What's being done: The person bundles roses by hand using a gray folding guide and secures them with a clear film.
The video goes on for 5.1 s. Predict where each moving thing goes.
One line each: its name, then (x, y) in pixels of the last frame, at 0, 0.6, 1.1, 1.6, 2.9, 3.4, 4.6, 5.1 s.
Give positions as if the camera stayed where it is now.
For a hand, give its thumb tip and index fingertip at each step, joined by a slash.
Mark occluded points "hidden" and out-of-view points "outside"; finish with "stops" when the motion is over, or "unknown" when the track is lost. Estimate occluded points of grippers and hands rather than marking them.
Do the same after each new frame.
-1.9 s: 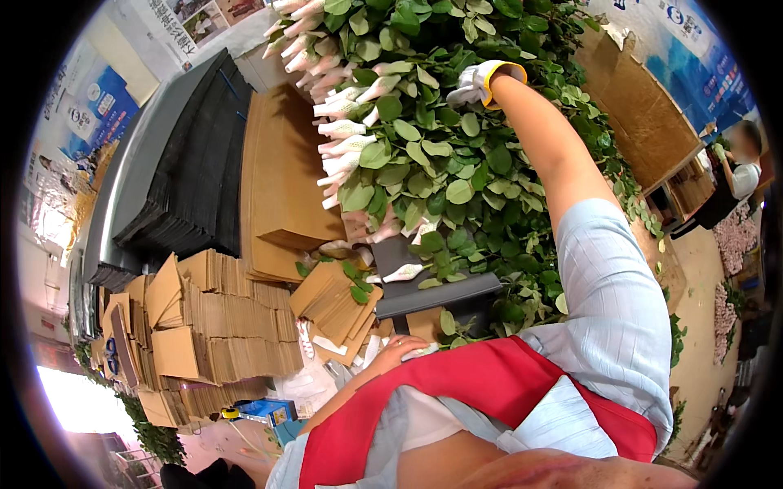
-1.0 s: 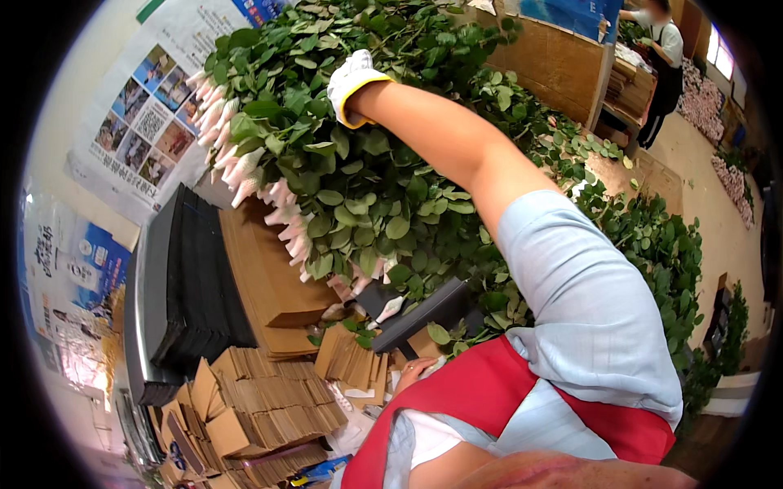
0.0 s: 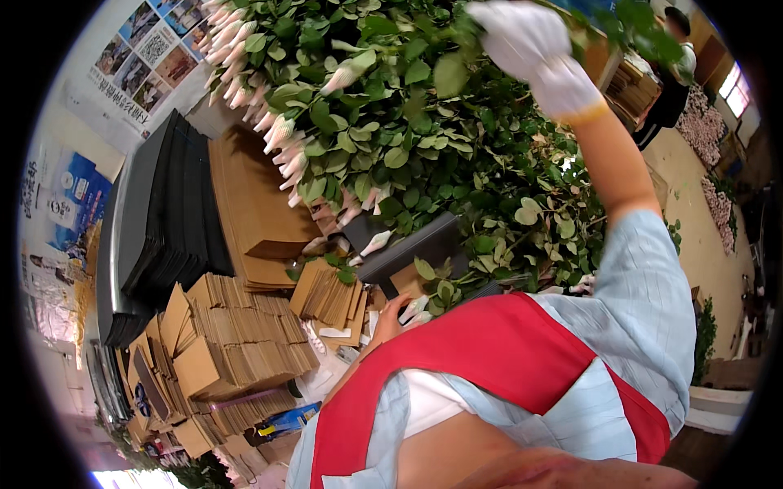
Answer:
long-stemmed pink rose: hidden hidden hidden (356, 63) (481, 149) (481, 242) (448, 262) (436, 269)
left hand: (420, 321)/(406, 296) (422, 325)/(420, 310) (424, 318)/(426, 304) (420, 315)/(414, 300) (419, 315)/(410, 287) (415, 308)/(413, 283) (415, 328)/(405, 326) (428, 328)/(419, 304)
right hand: (495, 24)/(487, 24) (408, 114)/(423, 115) outside (357, 73)/(359, 67) (510, 125)/(491, 115) (508, 229)/(496, 224) (453, 294)/(421, 289) (435, 288)/(406, 275)

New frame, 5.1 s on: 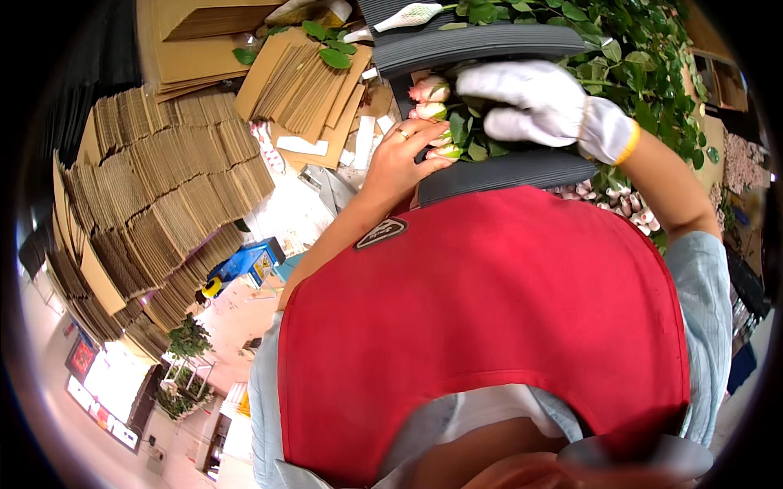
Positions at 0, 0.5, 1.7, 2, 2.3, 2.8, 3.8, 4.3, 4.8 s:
long-stemmed pink rose: (502, 11) (502, 11) (539, 13) (666, 59) (525, 125) (527, 95) (504, 79) (519, 74) (519, 74)
white foam net sleeve: (410, 16) (410, 16) (416, 17) outside (442, 172) (448, 101) (385, 102) hidden hidden
left hand: (446, 164)/(446, 126) (449, 158)/(453, 130) (434, 123)/(442, 89) (439, 121)/(440, 84) (443, 122)/(440, 94) (448, 112)/(449, 90) (378, 110)/(380, 96) (447, 144)/(442, 108) (445, 140)/(441, 103)
right hand: (497, 123)/(460, 86) (482, 112)/(484, 106) (585, 26)/(581, 13) (728, 86)/(708, 58) (546, 135)/(521, 89) (492, 101)/(491, 86) (529, 106)/(494, 77) outside outside

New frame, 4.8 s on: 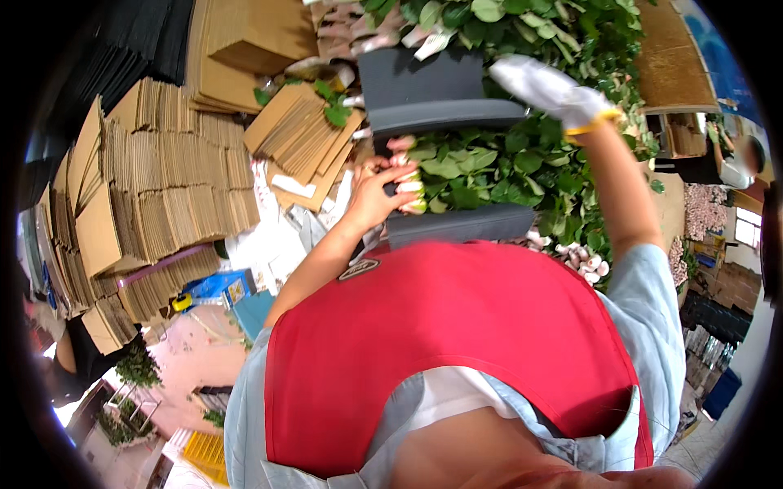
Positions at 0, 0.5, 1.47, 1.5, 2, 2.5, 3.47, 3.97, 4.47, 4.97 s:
gray corrugated wrapping sheet: (443, 115) (509, 74) (434, 184) (433, 185) (454, 153) (422, 180) (482, 181) (480, 161) stops
small brown cardboard square: hidden hidden hidden hidden (271, 136) (464, 188) (413, 177) (416, 172) (413, 157) (413, 157)
long-stemmed pink rose: hidden hidden hidden hidden hidden hidden hidden (624, 80) (500, 190) (475, 199)
white foam net sleeve: hidden hidden hidden hidden hidden hidden hidden hidden (401, 190) (349, 195)
left hand: (412, 201)/(412, 168) (414, 196)/(416, 166) (397, 226)/(407, 209) (400, 226)/(408, 210) (386, 240)/(386, 213) (393, 238)/(401, 216) (397, 205)/(415, 187) (405, 198)/(421, 185) (405, 206)/(413, 167) (353, 206)/(356, 178)
right hand: (503, 77)/(503, 78) (588, 45)/(560, 31) (476, 231)/(465, 200) (458, 232)/(445, 202) (271, 144)/(277, 142) (464, 169)/(478, 192) (501, 148)/(508, 152) (643, 44)/(636, 32) (557, 173)/(546, 152) (456, 201)/(452, 203)

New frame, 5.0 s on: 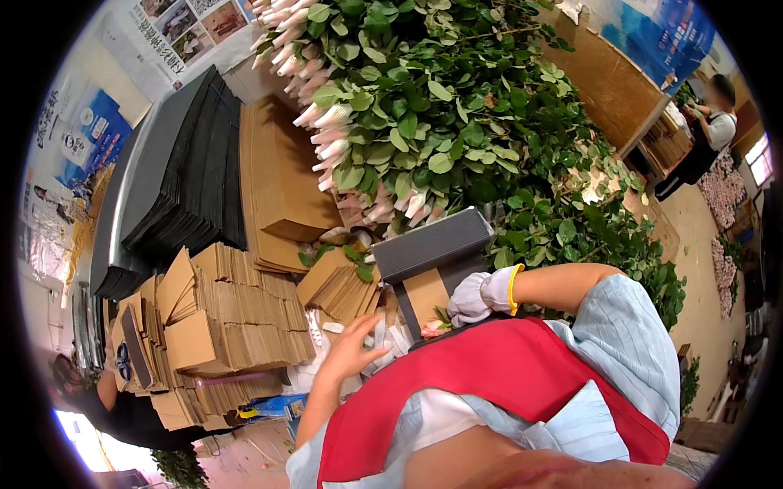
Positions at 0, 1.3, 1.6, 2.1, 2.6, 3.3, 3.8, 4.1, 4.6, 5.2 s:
pair of pink roses: hidden (362, 115) (390, 112) outside outside (405, 253) (418, 269) (446, 293) (460, 297) (471, 291)
left hand: (384, 340)/(383, 319) (432, 337)/(438, 327) (432, 336)/(440, 325) (440, 335)/(443, 322) (442, 332)/(444, 317) (314, 290)/(331, 274) (430, 332)/(431, 321) (438, 341)/(442, 324) (434, 340)/(432, 316) (422, 325)/(419, 306)
right hand: (466, 318)/(465, 321) (375, 115)/(376, 98) (392, 119)/(368, 99) outside outside (431, 207)/(376, 204) (467, 225)/(393, 223) (452, 302)/(454, 293) (434, 294)/(438, 290) (510, 290)/(516, 279)

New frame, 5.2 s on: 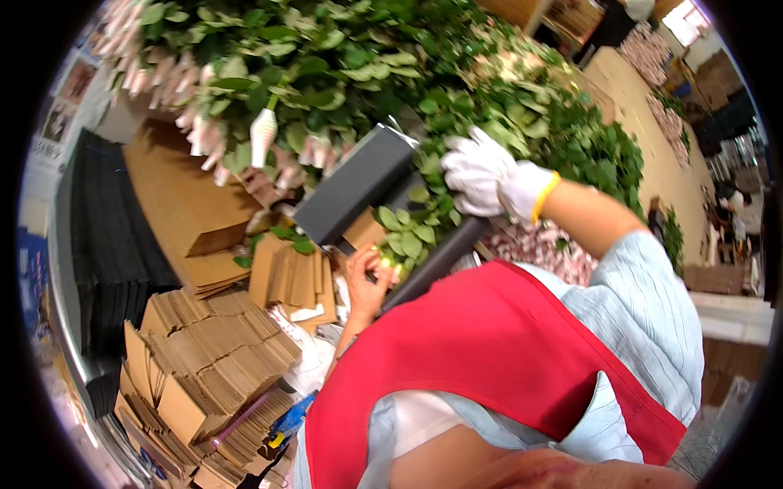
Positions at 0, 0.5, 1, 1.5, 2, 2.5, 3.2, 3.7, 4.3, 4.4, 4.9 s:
pair of pink roses: hidden hidden hidden (315, 57) (324, 42) outside outside hidden (336, 153) (340, 154) outside
left hand: (386, 269)/(374, 251) (392, 269)/(376, 246) (391, 271)/(375, 249) (304, 226)/(289, 201) (167, 98)/(163, 78) (196, 85)/(185, 83) outside (226, 79)/(208, 78) (265, 211)/(288, 197) (270, 226)/(283, 207) (392, 260)/(379, 238)
right hand: (462, 198)/(464, 185) (314, 92)/(276, 71) unknown

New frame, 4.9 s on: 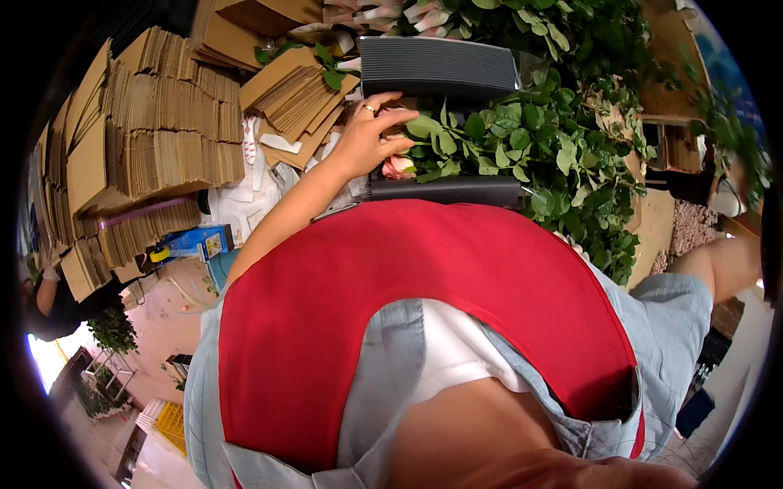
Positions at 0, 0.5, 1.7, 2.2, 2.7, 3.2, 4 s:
pair of pink roses: (734, 134) (706, 69) (700, 123) (727, 168) (460, 123) (477, 120) (460, 123)
left hand: (405, 157)/(411, 129) (399, 158)/(399, 124) (390, 167)/(388, 122) (402, 159)/(403, 126) (410, 161)/(409, 128) (404, 147)/(409, 130) (405, 152)/(407, 123)

